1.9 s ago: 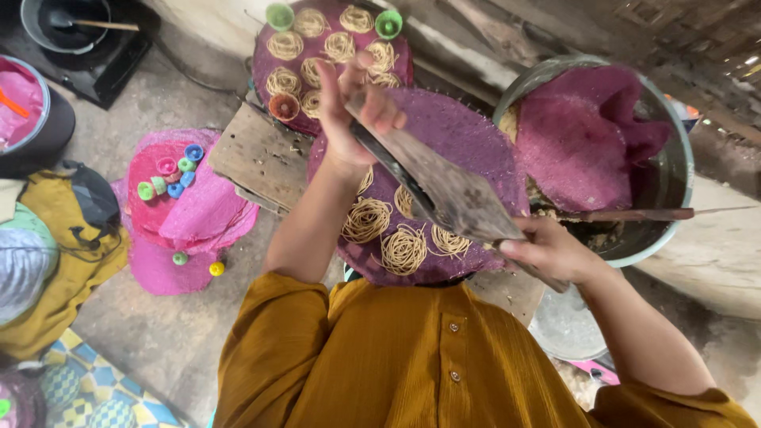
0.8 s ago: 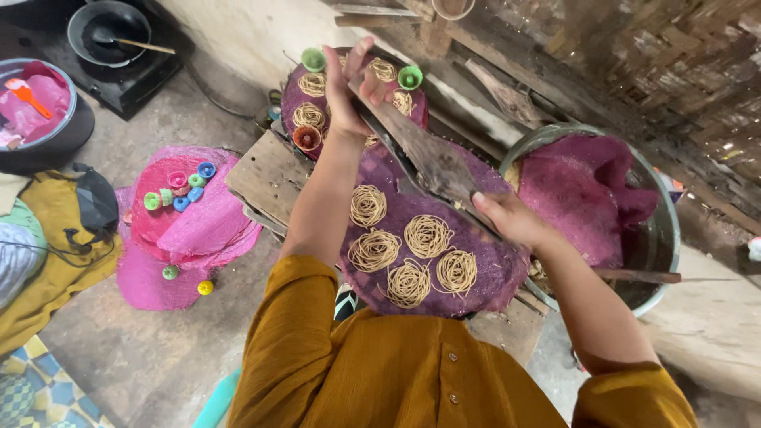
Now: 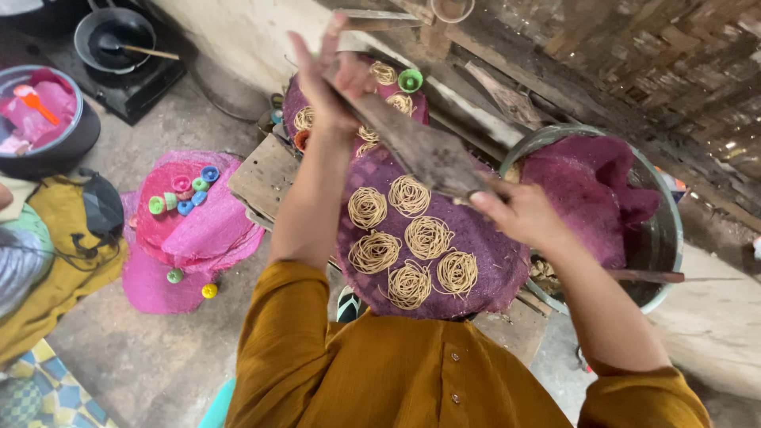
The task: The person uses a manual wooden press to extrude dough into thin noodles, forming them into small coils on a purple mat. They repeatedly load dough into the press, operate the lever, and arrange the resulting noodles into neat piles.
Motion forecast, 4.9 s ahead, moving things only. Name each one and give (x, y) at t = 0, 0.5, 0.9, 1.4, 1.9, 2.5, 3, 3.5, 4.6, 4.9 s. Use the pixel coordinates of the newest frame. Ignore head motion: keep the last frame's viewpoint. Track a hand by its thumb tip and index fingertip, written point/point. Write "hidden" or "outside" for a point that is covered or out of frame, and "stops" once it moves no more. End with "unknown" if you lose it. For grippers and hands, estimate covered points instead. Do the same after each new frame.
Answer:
dark wooden press handle with metal barrel: (416, 176) (430, 207) (433, 200) (507, 179) (576, 271) (560, 237) (530, 214) (521, 229) (513, 254) (554, 252)
wooden press handle with white plunger: (438, 158) (451, 197) (451, 188) (529, 176) (674, 295) (651, 280) (620, 253) (609, 257) (525, 296) (549, 289)
long wooden spatula: (624, 275) (624, 275) (624, 275) (624, 275) hidden hidden (585, 295) (585, 299) (651, 283) (686, 284)
left hand: (285, 37)/(348, 16) (328, 76)/(383, 68) (337, 56)/(396, 48) (496, 193)/(492, 182) (553, 279)/(545, 266) (595, 277)/(610, 255) (557, 248)/(563, 223) (556, 258)/(560, 233) (520, 281)/(527, 258) (549, 261)/(553, 242)
right hand: (477, 198)/(481, 189) (482, 231)/(488, 214) (476, 226)/(485, 210) (551, 212)/(531, 212) (643, 288)/(692, 250) (702, 312)/(722, 298) (581, 297)/(591, 296) (586, 300)/(594, 307) (670, 303)/(665, 288) (710, 302)/(696, 282)

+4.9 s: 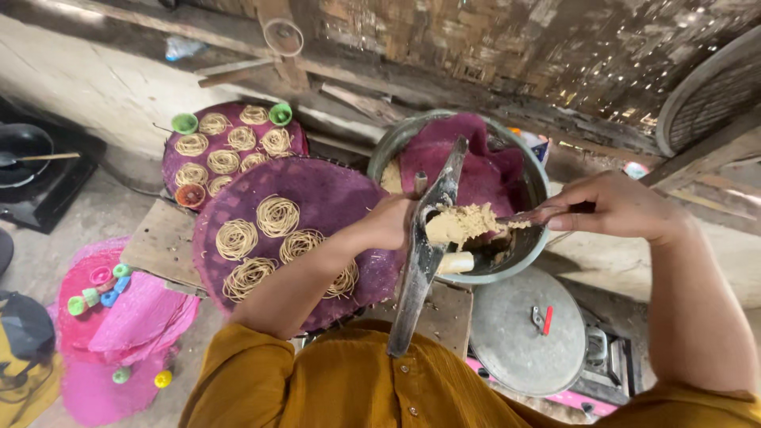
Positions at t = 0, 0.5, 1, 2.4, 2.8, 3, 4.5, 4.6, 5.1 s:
dark wooden press handle with metal barrel: (430, 226) (439, 216) (436, 202) (426, 191) (444, 211) (433, 207) (442, 204) (432, 190) (440, 183)
wooden press handle with white plunger: (438, 262) (422, 258) (423, 250) (426, 251) (426, 259) (422, 255) (424, 253) (421, 242) (434, 233)
long wooden spatula: (535, 218) (537, 223) (569, 191) (562, 191) (526, 191) (538, 190) (530, 190) (546, 190) (509, 197)
left hand: (428, 235)/(429, 217) (432, 227)/(428, 216) (436, 218)/(429, 204) (435, 201)/(430, 170) (443, 221)/(433, 211) (434, 219)/(430, 209) (437, 215)/(431, 199) (434, 205)/(426, 191) (436, 195)/(427, 179)
right hand: (552, 226)/(541, 213) (486, 228)/(480, 209) (533, 198)/(552, 197) (536, 196)/(557, 184) (476, 209)/(491, 204) (498, 198)/(509, 194) (488, 204)/(501, 196) (517, 196)/(529, 183) (512, 204)/(525, 204)

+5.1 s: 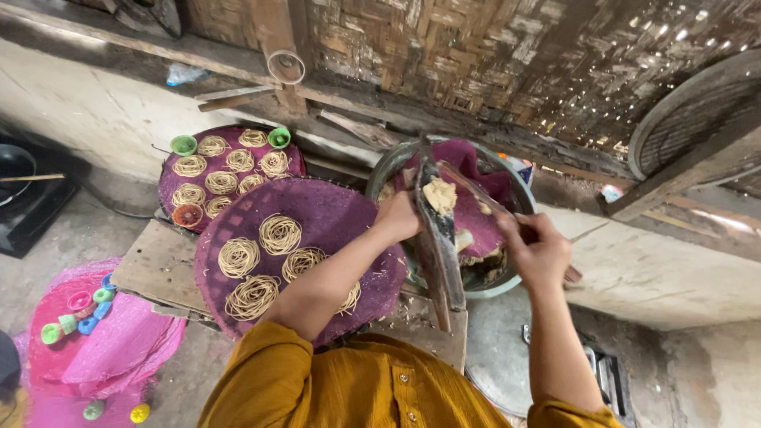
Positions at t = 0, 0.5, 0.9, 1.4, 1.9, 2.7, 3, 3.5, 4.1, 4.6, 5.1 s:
dark wooden press handle with metal barrel: (435, 204) (441, 213) (413, 196) (394, 174) (370, 156) (414, 219) (386, 186) (331, 149) (266, 245) (336, 228) (259, 271)
wooden press handle with white plunger: (430, 252) (435, 264) (426, 253) (431, 258) (435, 211) (452, 180) (442, 178) (425, 170) (455, 259) (384, 257) (312, 269)
long wooden spatula: (502, 216) (503, 226) (508, 236) (490, 236) (489, 256) (474, 244) (472, 243) (485, 273) (476, 265) (467, 258) (467, 258)
left hand: (432, 215)/(423, 201) (437, 217)/(431, 214) (439, 198)/(443, 194) (415, 206)/(430, 182) (403, 164)/(405, 142) (378, 163)/(430, 149) (384, 156)/(407, 143) (345, 143)/(362, 125) (305, 267)/(311, 184) (329, 243)/(317, 230) (291, 282)/(270, 242)
right hand: (503, 223)/(515, 223) (495, 227)/(505, 228) (506, 244)/(513, 243) (485, 237)/(493, 230) (490, 254)/(496, 256) (468, 247)/(474, 251) (466, 245)/(477, 247) (476, 256)/(487, 251) (488, 287)/(415, 261) (364, 290)/(383, 237) (361, 269)/(368, 184)

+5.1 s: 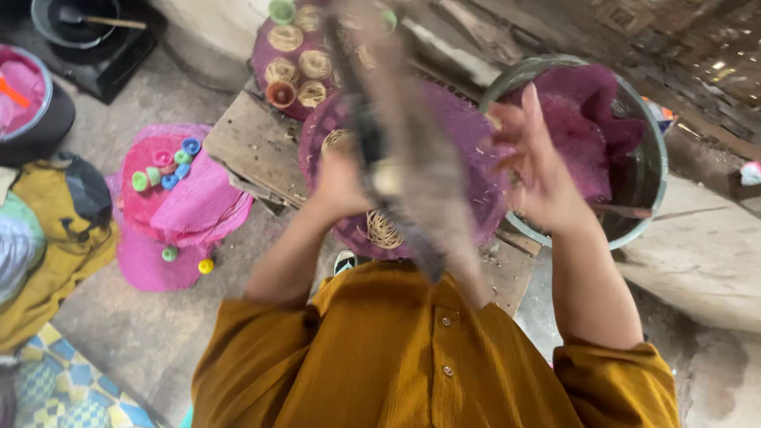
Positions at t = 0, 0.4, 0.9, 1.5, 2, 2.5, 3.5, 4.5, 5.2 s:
dark wooden press handle with metal barrel: (371, 166) (269, 211) (275, 193) (293, 190) (262, 198) (319, 171) (446, 205) (425, 227) (446, 199)
wooden press handle with white plunger: (426, 178) (208, 205) (230, 201) (256, 217) (233, 222) (368, 157) (485, 186) (480, 237) (494, 211)
left hand: (402, 186)/(388, 138) (278, 198)/(229, 133) (291, 196)/(244, 133) (312, 197)/(270, 140) (292, 198)/(245, 147) (353, 178)/(334, 143) (365, 57)/(410, 70) (328, 85)/(365, 111) (380, 63)/(432, 68)
right hand: (495, 191)/(532, 92) (488, 151)/(487, 155) (470, 220)/(464, 215) (467, 139)/(463, 135) (447, 113)/(438, 107) (468, 180)/(416, 156) (530, 241)/(485, 239) (535, 308)/(510, 288) (538, 275)/(513, 252)

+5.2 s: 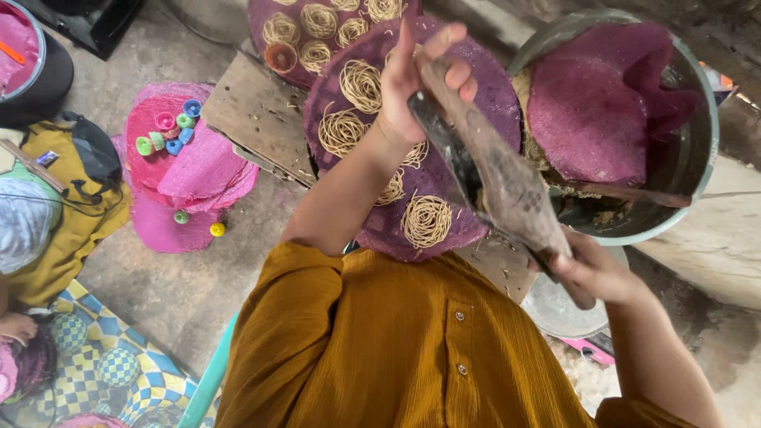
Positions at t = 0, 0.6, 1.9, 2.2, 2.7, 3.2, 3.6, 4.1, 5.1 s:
dark wooden press handle with metal barrel: (466, 181) (482, 142) (466, 152) (486, 145) (508, 118) (502, 109) (500, 109) (500, 140) (611, 151)
wooden press handle with white plunger: (517, 196) (528, 148) (501, 158) (524, 143) (540, 110) (538, 99) (530, 97) (533, 142) (639, 155)
left hand: (400, 26)/(460, 33) outside outside outside outside outside outside outside (427, 132)/(440, 126)
right hand: (558, 264)/(533, 234) (563, 209)/(552, 205) (526, 213)/(525, 197) (562, 197)/(537, 186) (569, 149)/(551, 173) (572, 159)/(573, 171) (563, 156)/(579, 134) (559, 190)/(565, 187) (636, 209)/(592, 209)

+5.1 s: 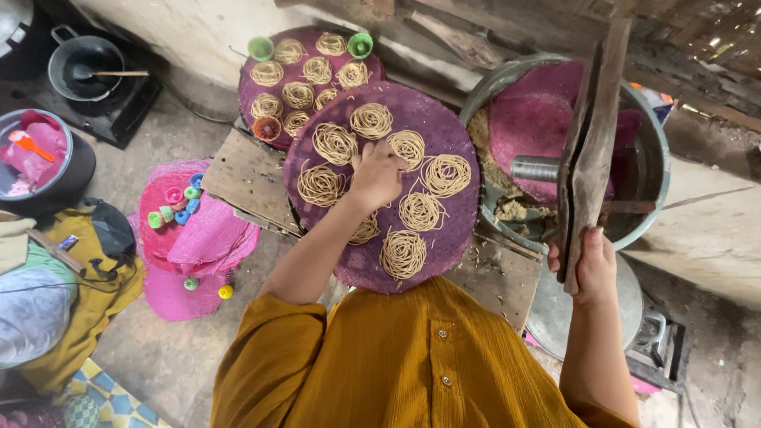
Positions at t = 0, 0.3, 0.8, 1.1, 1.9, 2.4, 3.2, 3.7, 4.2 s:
dark wooden press handle with metal barrel: (566, 172) (560, 193) (561, 196) (560, 197) (551, 201) (537, 158) (499, 157) (435, 157) (425, 181)
wooden press handle with white plunger: (591, 172) (583, 194) (584, 199) (583, 199) (575, 204) (570, 142) (738, 233) (582, 194) (519, 202)
long wooden spatula: (609, 207) (609, 207) (609, 207) (609, 207) (609, 207) hidden hidden (601, 201) (592, 219)
left hand: (397, 177)/(409, 171) (397, 186)/(416, 180) (395, 184)/(417, 188) (395, 181)/(417, 183) (423, 197)/(447, 200) (526, 158)/(525, 136) (510, 198)/(522, 164) (495, 180)/(491, 154) (467, 206)/(468, 169)
right hand: (601, 223)/(563, 228) (591, 243)/(563, 249) (595, 249)/(561, 249) (593, 248)/(560, 250) (588, 257)/(556, 259) (581, 171)/(590, 144) outside (572, 198)/(592, 176) (594, 225)/(590, 217)

